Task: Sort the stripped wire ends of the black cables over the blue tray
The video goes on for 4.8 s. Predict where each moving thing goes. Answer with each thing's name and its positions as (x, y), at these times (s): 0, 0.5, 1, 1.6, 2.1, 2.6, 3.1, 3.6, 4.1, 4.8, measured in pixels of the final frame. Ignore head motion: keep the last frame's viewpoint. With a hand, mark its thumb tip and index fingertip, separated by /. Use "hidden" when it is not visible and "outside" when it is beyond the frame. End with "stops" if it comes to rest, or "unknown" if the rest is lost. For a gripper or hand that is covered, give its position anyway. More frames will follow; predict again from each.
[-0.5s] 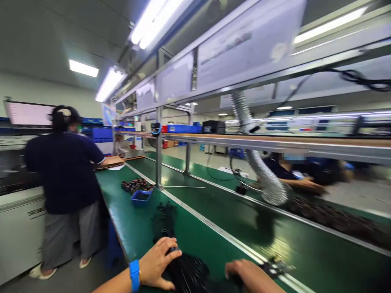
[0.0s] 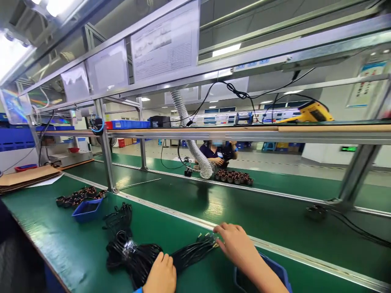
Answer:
bundle of black cables with stripped ends: (136, 256) (149, 256) (169, 258) (171, 249) (163, 253) (171, 249) stops
blue tray of small black parts: (266, 277) (259, 280) outside (262, 289) outside stops
left hand: (170, 284)/(173, 271) (213, 268)/(211, 274) (257, 263)/(251, 268) outside (264, 266)/(261, 270) (265, 273)/(257, 280) (267, 276)/(257, 282) (270, 278)/(259, 283) stops
right hand: (224, 239)/(216, 236) (285, 289)/(281, 277) outside/(276, 283) outside/(267, 284) (263, 286)/(255, 288) (281, 287)/(272, 285) (282, 286)/(275, 284) unknown

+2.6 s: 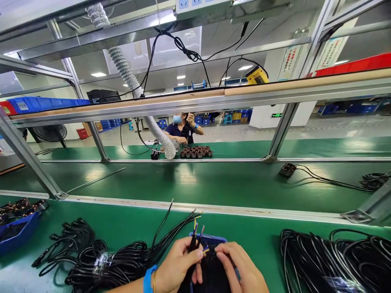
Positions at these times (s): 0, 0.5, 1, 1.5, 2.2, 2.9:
left hand: (207, 251)/(202, 256) (208, 254)/(202, 258) (210, 256)/(203, 260) (209, 255)/(203, 258) (210, 257)/(203, 258) (211, 261)/(204, 261)

